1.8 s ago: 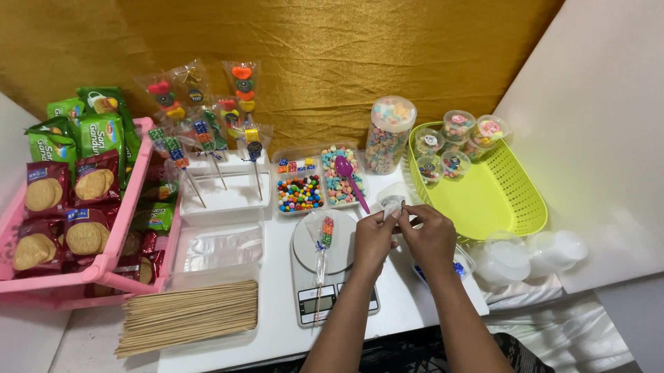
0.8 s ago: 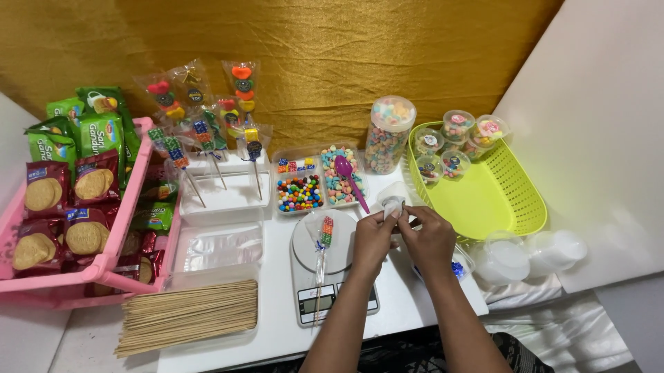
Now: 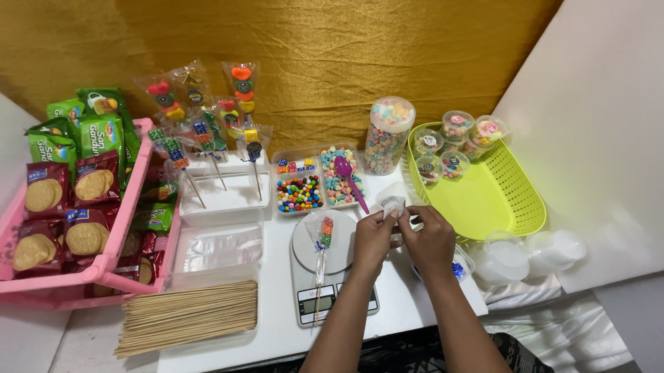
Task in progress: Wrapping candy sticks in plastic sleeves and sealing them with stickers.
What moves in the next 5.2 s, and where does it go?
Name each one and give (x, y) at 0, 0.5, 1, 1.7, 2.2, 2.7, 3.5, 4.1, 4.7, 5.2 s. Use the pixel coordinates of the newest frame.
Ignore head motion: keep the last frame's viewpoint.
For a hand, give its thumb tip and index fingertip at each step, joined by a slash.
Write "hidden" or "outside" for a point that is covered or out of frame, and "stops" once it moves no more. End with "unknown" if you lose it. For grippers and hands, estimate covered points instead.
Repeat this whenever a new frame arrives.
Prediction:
round black thank-you sticker: hidden hidden hidden hidden hidden (369, 227) (354, 241) (359, 233) stops
left hand: (397, 211)/(399, 210) (396, 210)/(398, 209) (395, 211)/(398, 209) (392, 213)/(390, 209) (391, 214)/(367, 189) (364, 228)/(367, 232) (343, 240)/(347, 241) (327, 238)/(299, 222) (321, 235)/(318, 227) (329, 237)/(334, 233)
right hand: (408, 213)/(407, 211) (404, 213)/(406, 210) (411, 213)/(412, 213) (426, 207)/(425, 209) (421, 206)/(419, 206) (385, 228)/(377, 229) (363, 240)/(358, 237) (364, 234)/(364, 232) (365, 233)/(367, 215) (369, 231)/(366, 229)

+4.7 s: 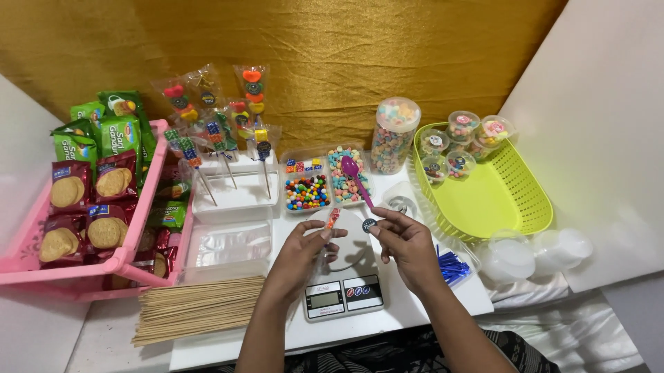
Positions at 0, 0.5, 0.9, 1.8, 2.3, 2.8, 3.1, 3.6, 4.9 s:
wrapped red, orange and green candy stick: (330, 225) (324, 224) (331, 224) (346, 229) (350, 230) (353, 231) stops
round black thank-you sticker: (369, 225) (369, 228) (368, 227) (360, 230) (359, 229) (359, 233) (358, 235) stops
left hand: (330, 232)/(326, 225) (337, 234)/(342, 230) (326, 230)/(336, 212) (343, 240)/(343, 228) (350, 243)/(349, 231) (351, 245)/(350, 232) (350, 245)/(351, 231) (354, 246)/(355, 232) (355, 247)/(360, 235)
right hand: (372, 231)/(374, 213) (376, 228)/(373, 226) (374, 229)/(372, 228) (365, 232)/(361, 224) (367, 231)/(363, 227) (367, 232)/(363, 229) (365, 234)/(363, 232) (362, 236)/(360, 228) (358, 237)/(361, 227)

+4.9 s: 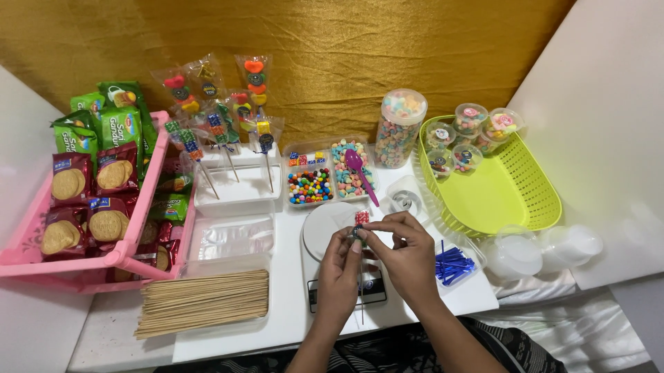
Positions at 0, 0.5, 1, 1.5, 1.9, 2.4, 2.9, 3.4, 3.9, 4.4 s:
wrapped red, orange and green candy stick: (361, 228) (364, 229) (361, 234) (364, 233) (365, 235) (367, 237) (367, 237) (367, 234) (379, 219) (343, 209)
round black thank-you sticker: (357, 232) (359, 233) (358, 235) (360, 236) (362, 235) (367, 237) (367, 237) (365, 235) (379, 219) (343, 207)
left hand: (358, 242)/(364, 230) (360, 243)/(364, 232) (351, 238)/(362, 230) (354, 240)/(368, 228) (354, 240)/(366, 225) (358, 242)/(370, 227) (359, 244)/(366, 226) (360, 244)/(363, 221) (366, 249)/(357, 223) (341, 237)/(323, 218)
right hand: (361, 232)/(364, 222) (363, 232)/(364, 225) (361, 233)/(360, 232) (362, 230)/(361, 230) (368, 225)/(361, 226) (374, 220)/(368, 226) (374, 221)/(371, 228) (365, 228)/(361, 222) (374, 227)/(377, 227) (344, 261)/(341, 238)

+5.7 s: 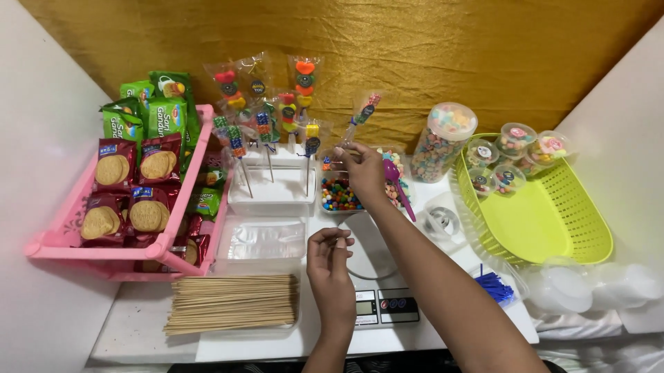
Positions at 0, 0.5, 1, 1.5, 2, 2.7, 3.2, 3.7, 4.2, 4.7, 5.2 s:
wrapped red, orange and green candy stick: (364, 112) (331, 113) (317, 112) (311, 112) (312, 118) (317, 119) (316, 113) stops
round black thank-you sticker: (367, 110) (333, 111) (317, 112) (310, 113) (311, 119) (316, 121) (315, 117) (315, 117) hidden hidden hidden
left hand: (340, 242)/(340, 235) (337, 241)/(337, 234) (337, 240)/(338, 234) (336, 240)/(337, 234) (336, 240)/(337, 235) (336, 240)/(337, 236) (350, 243)/(351, 237) (275, 221)/(275, 199) (277, 225)/(274, 192) (278, 227)/(276, 195) (284, 227)/(268, 188)
right hand: (335, 149)/(335, 149) (318, 151)/(315, 148) (313, 151)/(307, 143) (314, 155)/(306, 154) (314, 159)/(313, 164) (313, 162)/(310, 156) (360, 176)/(355, 167) (302, 199)/(294, 189) (279, 175)/(278, 160) (273, 173)/(268, 170) (268, 166)/(262, 164)

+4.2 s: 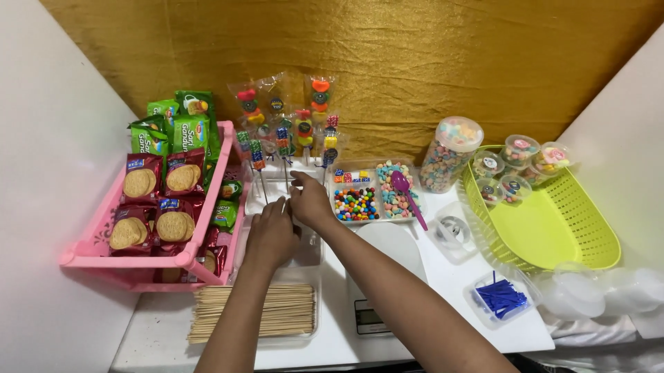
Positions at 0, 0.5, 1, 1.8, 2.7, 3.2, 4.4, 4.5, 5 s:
wrapped blue, orange and green candy stick: (283, 142) (286, 145) (276, 140) (407, 195) (383, 239) (388, 259) (392, 244) stops
left hand: (292, 235)/(288, 203) (293, 237)/(290, 206) (299, 237)/(283, 199) (364, 250)/(372, 230) (382, 260)/(369, 243) (384, 267)/(373, 260) (381, 256)/(376, 249) (382, 256)/(377, 251) (385, 259)/(381, 253)
right hand: (294, 187)/(293, 172) (287, 185)/(283, 182) (285, 177)/(279, 176) (390, 262)/(381, 260) (462, 246)/(453, 240) (468, 236)/(462, 235) (454, 237)/(451, 236) (454, 235)/(452, 236) (472, 230)/(462, 224)

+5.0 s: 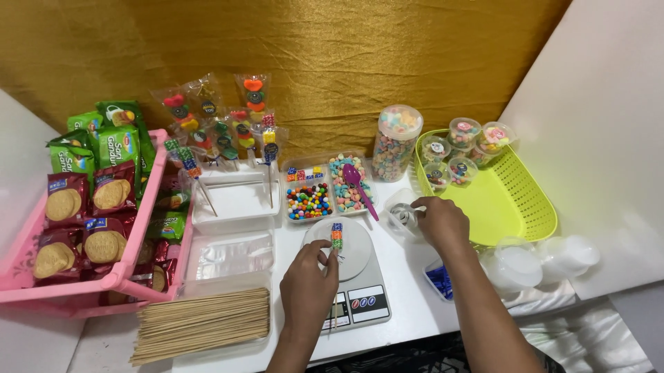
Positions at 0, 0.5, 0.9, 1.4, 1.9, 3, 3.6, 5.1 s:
roll of round stickers: (403, 216) (400, 210) (401, 209) (400, 211) (415, 199) (341, 248) stops
left hand: (334, 253)/(331, 247) (336, 253)/(334, 249) (335, 253)/(334, 248) (335, 254)/(334, 249) (334, 256)/(334, 247) (343, 255)/(346, 254) (343, 261)/(342, 254) (345, 264)/(343, 258)
right hand: (422, 214)/(414, 209) (401, 209)/(412, 203) (400, 208)/(406, 199) (406, 215)/(408, 209) (429, 196)/(427, 187) (348, 250)/(352, 234) (350, 256)/(348, 249) (352, 254)/(349, 252)

